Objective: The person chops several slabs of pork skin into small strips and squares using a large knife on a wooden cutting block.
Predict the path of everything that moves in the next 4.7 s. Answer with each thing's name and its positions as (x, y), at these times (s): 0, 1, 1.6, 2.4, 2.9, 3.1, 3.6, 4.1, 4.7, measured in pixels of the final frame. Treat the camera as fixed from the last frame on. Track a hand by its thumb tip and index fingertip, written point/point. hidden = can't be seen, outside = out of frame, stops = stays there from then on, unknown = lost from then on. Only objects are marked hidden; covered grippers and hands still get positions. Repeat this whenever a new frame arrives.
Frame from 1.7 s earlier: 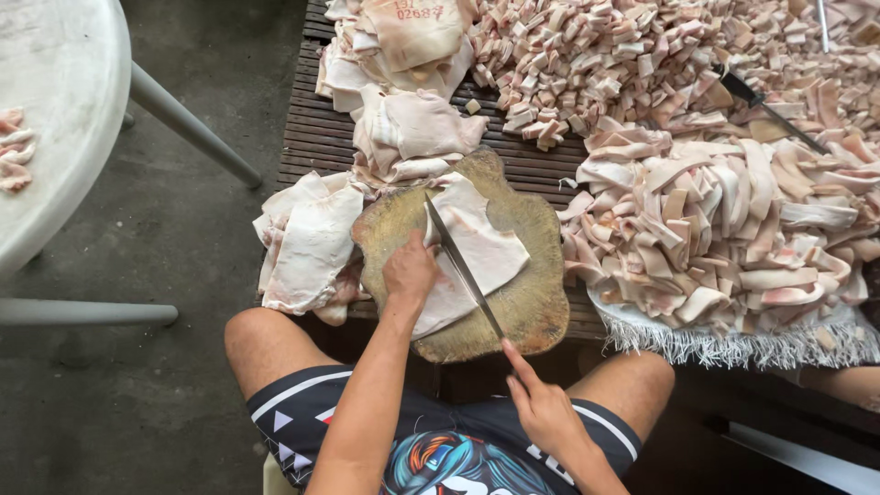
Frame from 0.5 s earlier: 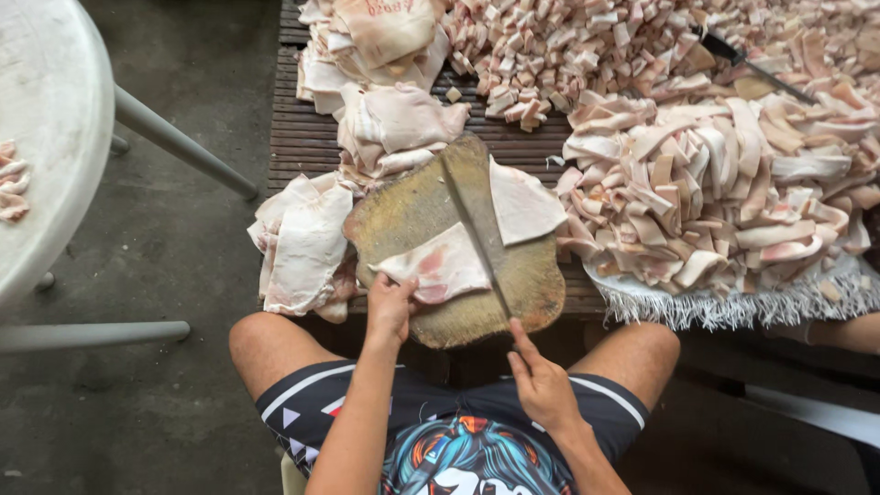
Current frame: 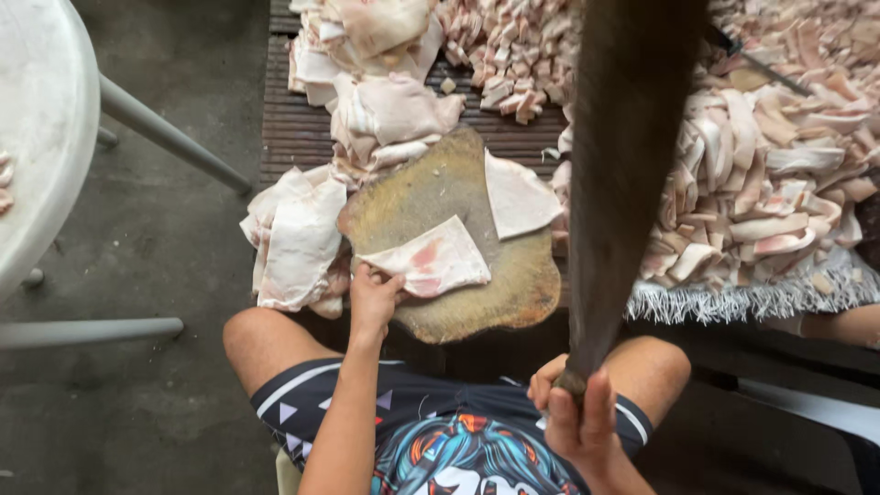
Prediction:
large long-bladed knife: (616, 193) (464, 258) (485, 262) (444, 269) (424, 268) (430, 273) (560, 241) (579, 241) (585, 247)
pork skin slab with pink patch: (433, 261) (428, 256) (443, 277) (433, 283) (423, 273) (421, 279) hidden hidden hidden
pale notched pork skin slab: (517, 197) (517, 197) (517, 197) (517, 197) (517, 197) (517, 197) (517, 197) (517, 197) (526, 214)
bunch of pork skin strips: hidden (473, 251) (473, 251) (473, 251) (473, 251) (473, 251) (486, 245) (558, 222) hidden
left hand: (403, 274)/(391, 258) (412, 273)/(400, 255) (428, 269)/(424, 262) (413, 276)/(414, 275) (394, 283)/(399, 281) (406, 276)/(405, 277) (504, 270)/(460, 235) (470, 273)/(438, 229) (549, 199)/(519, 156)
right hand: (555, 383)/(548, 374) (494, 360)/(499, 321) (511, 359)/(516, 322) (479, 351)/(480, 312) (461, 356)/(459, 318) (468, 362)/(467, 323) (548, 354)/(571, 319) (558, 356)/(591, 318) (559, 336)/(573, 307)

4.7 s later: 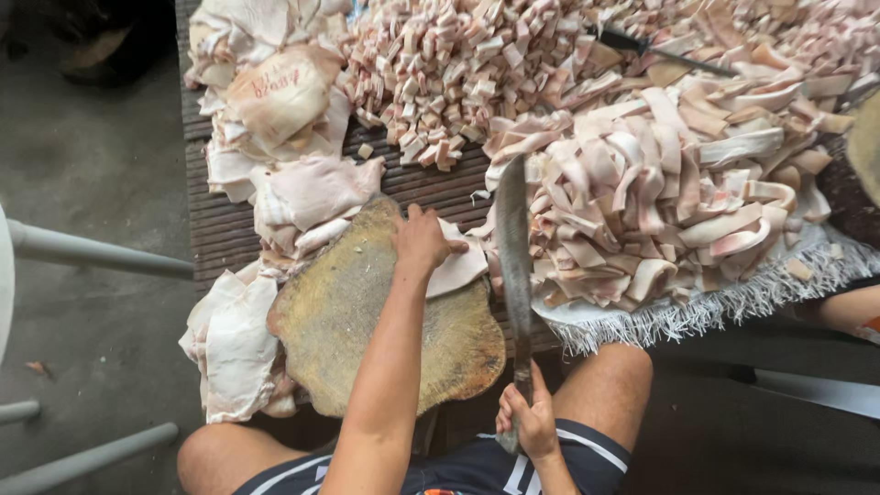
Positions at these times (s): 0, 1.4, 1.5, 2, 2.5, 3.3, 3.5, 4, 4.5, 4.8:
large long-bladed knife: (517, 289) (498, 301) (494, 301) (511, 304) (514, 294) (498, 317) (446, 331) (462, 257) (442, 325) (430, 263)
pale notched pork skin slab: (457, 264) (457, 252) (447, 251) (475, 247) (456, 259) (411, 341) (410, 334) (402, 331) (395, 342) (389, 335)
left hand: (467, 251)/(430, 212) (454, 215)/(432, 210) (452, 218)/(428, 220) (438, 211)/(434, 214) (428, 237)/(419, 234) (366, 382)/(357, 362) (358, 363)/(340, 356) (359, 385)/(328, 353) (348, 366)/(332, 352) (340, 367)/(310, 347)
right hand: (509, 391)/(520, 352) (492, 386)/(513, 345) (489, 387)/(510, 344) (498, 385)/(510, 348) (499, 386)/(504, 364) (513, 410)/(533, 361) (486, 434)/(486, 395) (524, 488)/(537, 459) (486, 420)/(484, 375) (491, 479)/(507, 463)

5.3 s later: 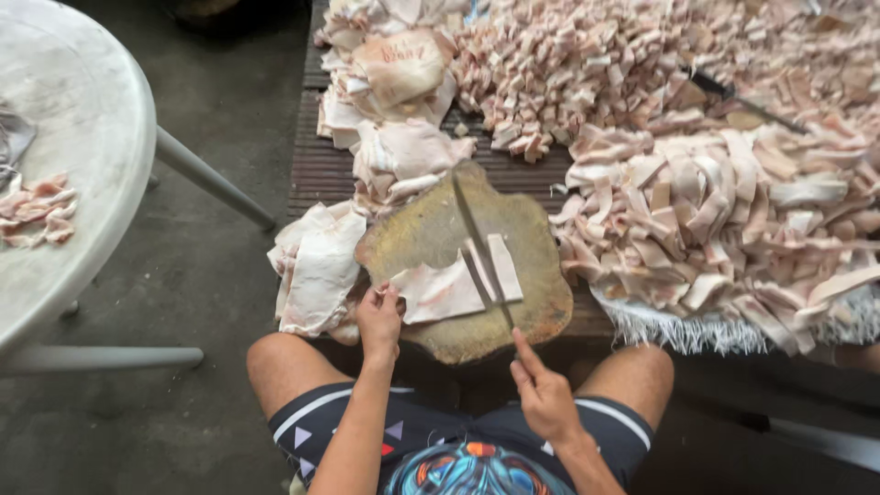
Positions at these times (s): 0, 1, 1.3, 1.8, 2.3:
large long-bladed knife: (490, 272) (478, 232) (441, 288) (455, 236) (435, 288)
pale notched pork skin slab: (437, 290) (423, 282) stops
right hand: (515, 365)/(519, 326) (514, 387)/(523, 342) (474, 379)/(471, 342) (505, 386)/(510, 338) (480, 377)/(477, 337)

